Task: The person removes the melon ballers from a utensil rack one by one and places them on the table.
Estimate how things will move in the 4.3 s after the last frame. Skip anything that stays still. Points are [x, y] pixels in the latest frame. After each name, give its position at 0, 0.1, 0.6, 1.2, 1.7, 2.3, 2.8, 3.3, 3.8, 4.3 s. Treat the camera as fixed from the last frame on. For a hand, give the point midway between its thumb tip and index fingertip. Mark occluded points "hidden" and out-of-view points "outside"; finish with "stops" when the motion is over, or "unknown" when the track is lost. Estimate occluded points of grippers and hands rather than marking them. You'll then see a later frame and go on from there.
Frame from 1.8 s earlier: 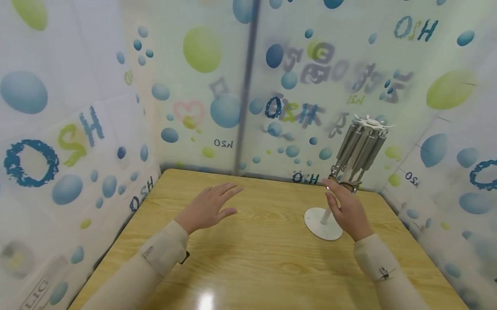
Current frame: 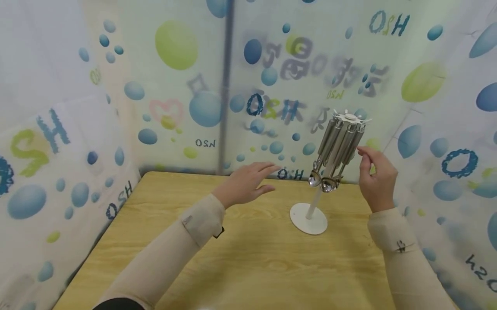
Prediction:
left hand: [274, 178] [276, 177] [289, 172] [306, 164] [309, 158] [323, 146] [327, 139] [327, 139] [329, 140] [326, 136]
right hand: [359, 149] [362, 146] [374, 122] [361, 116] [359, 117] stops

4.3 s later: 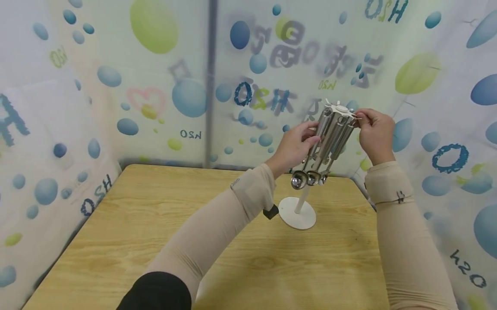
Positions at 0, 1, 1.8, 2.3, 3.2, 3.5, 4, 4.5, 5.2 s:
large steel melon baller: [312, 145] [278, 163] [269, 191] [269, 206] [269, 213] [269, 215] [270, 217] [273, 236] [273, 236]
left hand: [316, 129] [279, 145] [269, 173] [269, 188] [267, 203] [267, 203] [265, 203] [276, 171] [315, 144]

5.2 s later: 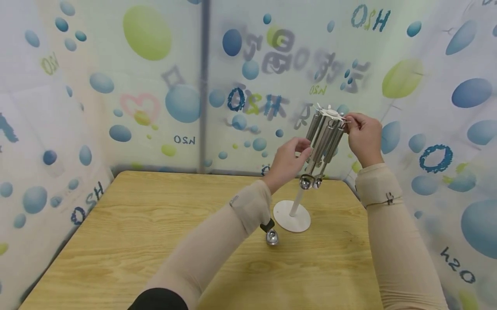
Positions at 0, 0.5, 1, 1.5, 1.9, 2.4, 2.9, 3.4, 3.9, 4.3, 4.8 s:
large steel melon baller: [320, 152] [320, 153] [320, 154] [320, 154] [320, 154] [317, 157] [304, 162] [285, 172] [274, 180] [265, 188] [255, 204]
left hand: [308, 146] [319, 143] [322, 141] [323, 141] [323, 141] [320, 146] [306, 149] [287, 158] [275, 164] [265, 172] [254, 186]

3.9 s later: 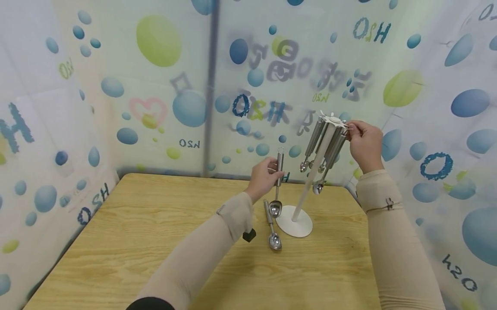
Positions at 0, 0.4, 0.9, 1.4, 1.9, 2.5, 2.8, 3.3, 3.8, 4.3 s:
large steel melon baller: [278, 183] [269, 190] [259, 206] [254, 220] [255, 224] [260, 225] [262, 225] [290, 248] stops
left hand: [278, 168] [269, 176] [257, 189] [251, 207] [253, 213] [256, 215] [255, 215] [261, 191] [310, 167] [320, 156]

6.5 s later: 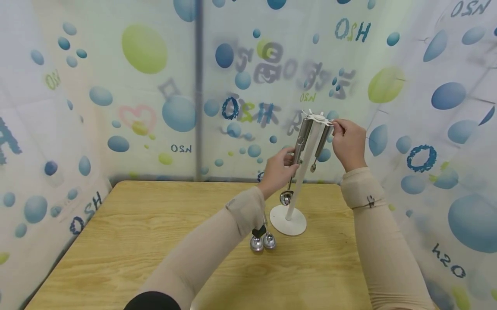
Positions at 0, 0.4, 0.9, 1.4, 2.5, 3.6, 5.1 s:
steel melon baller: [294, 170] [281, 175] [266, 182] [250, 195] [237, 223] [238, 227] [238, 241]
left hand: [295, 157] [281, 162] [266, 170] [249, 181] [233, 209] [234, 215] [269, 175]

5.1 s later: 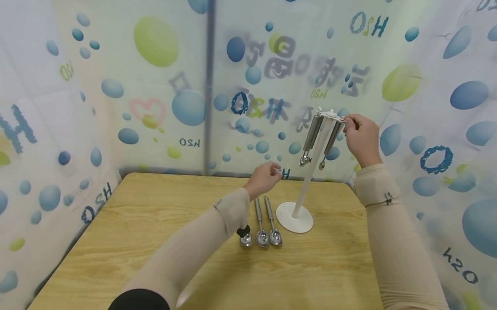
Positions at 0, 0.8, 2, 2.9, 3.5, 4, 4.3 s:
left hand: [277, 172] [293, 144] [310, 140] stops
right hand: [341, 118] [338, 116] [329, 113] [347, 108] [337, 113] stops

